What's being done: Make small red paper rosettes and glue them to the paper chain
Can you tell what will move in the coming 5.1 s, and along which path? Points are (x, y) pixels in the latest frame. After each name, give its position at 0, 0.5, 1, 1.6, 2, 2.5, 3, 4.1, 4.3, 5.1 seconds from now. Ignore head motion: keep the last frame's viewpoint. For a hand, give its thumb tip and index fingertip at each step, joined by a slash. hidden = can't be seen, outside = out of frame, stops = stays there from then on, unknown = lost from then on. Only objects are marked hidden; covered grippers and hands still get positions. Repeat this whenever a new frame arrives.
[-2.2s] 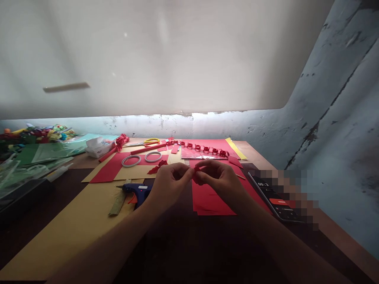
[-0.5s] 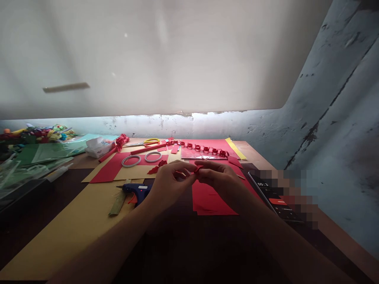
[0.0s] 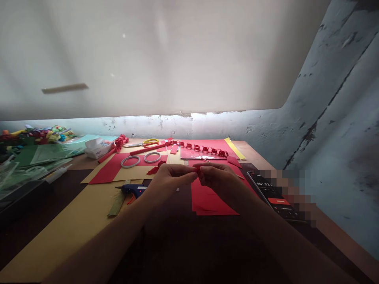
left hand: (198, 173)/(201, 172) (194, 171)/(196, 171) (194, 169)/(195, 171) (197, 172)/(193, 180) (196, 171)/(197, 175) (196, 173)/(196, 163) (193, 173)/(192, 171) stops
right hand: (200, 168)/(196, 170) (197, 174)/(193, 165) (194, 171)/(194, 167) (195, 174)/(196, 181) (196, 177)/(196, 182) (200, 170)/(202, 179) (201, 172)/(200, 176) (198, 173)/(198, 171) (197, 173)/(196, 170) (193, 174)/(194, 173)

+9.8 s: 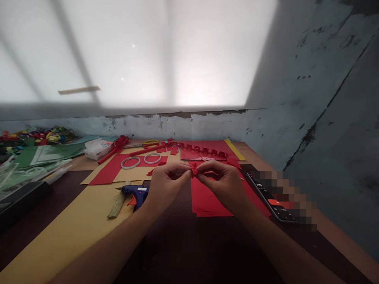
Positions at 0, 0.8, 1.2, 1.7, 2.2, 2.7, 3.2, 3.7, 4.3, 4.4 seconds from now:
small red paper rosette: (194, 170) (193, 173) (192, 174) (192, 177) (191, 177) (191, 176) (192, 176) (193, 172) stops
left hand: (193, 171)/(195, 170) (195, 173)/(197, 172) (193, 175)/(195, 174) (189, 177)/(195, 178) (187, 179)/(195, 176) (188, 177)/(195, 175) (193, 177)/(198, 177) (193, 179)/(199, 171) (196, 175)/(199, 168) (196, 175)/(198, 168)
right hand: (194, 173)/(196, 171) (196, 175)/(192, 171) (196, 176)/(191, 174) (197, 179)/(191, 181) (197, 178)/(191, 180) (198, 178)/(189, 178) (198, 177)/(192, 178) (198, 173)/(196, 173) stops

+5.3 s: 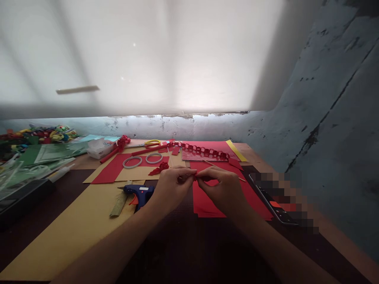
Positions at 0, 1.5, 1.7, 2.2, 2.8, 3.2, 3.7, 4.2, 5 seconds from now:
left hand: (194, 176)/(200, 172) (195, 172)/(202, 168) (195, 173)/(203, 171) (193, 170)/(199, 164) (195, 170)/(199, 165) (195, 170)/(198, 167) (197, 179)/(201, 169) stops

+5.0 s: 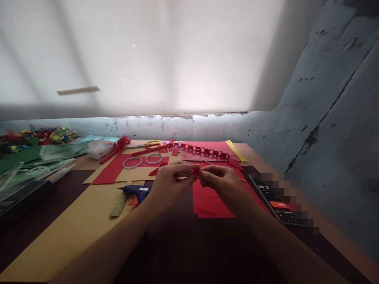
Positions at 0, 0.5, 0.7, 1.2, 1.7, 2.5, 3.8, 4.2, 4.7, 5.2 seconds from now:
left hand: (199, 175)/(201, 168) (200, 175)/(200, 167) (199, 175)/(201, 167) (196, 173)/(198, 170) (192, 169)/(194, 165) (197, 174)/(197, 167) (199, 178)/(198, 169) (199, 177)/(198, 168) (198, 179)/(202, 169) (195, 179)/(197, 168)
right hand: (200, 172)/(198, 175) (199, 173)/(196, 173) (199, 174)/(198, 174) (200, 177)/(197, 179) (200, 174)/(198, 169) (199, 175)/(196, 168) (199, 172)/(197, 176) (198, 172)/(195, 174) (200, 174)/(196, 177) (219, 165)/(215, 160)

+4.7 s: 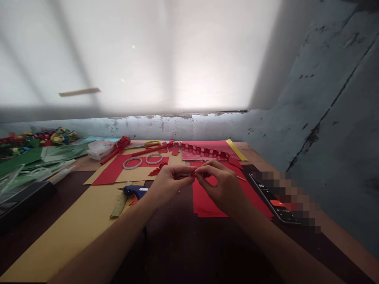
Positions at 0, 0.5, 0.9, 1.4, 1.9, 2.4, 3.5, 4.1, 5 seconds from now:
small red paper rosette: (194, 173) (193, 172) (194, 174) (193, 172) (187, 167) stops
thin wooden stick: (241, 178) (241, 178) (223, 172) (217, 159) (209, 164) (200, 173) (201, 176) (199, 179) (203, 180)
left hand: (198, 178)/(202, 169) (195, 178)/(197, 167) (197, 180)/(199, 169) (195, 178)/(196, 167) (191, 173)/(191, 162) (191, 170)/(192, 160) stops
right hand: (199, 174)/(195, 177) (219, 164)/(215, 159) (228, 173)/(224, 174) (224, 162)/(217, 165) (209, 164)/(201, 159) (202, 170)/(193, 160) (196, 172)/(190, 163) (195, 171)/(191, 161) (196, 173)/(192, 164)

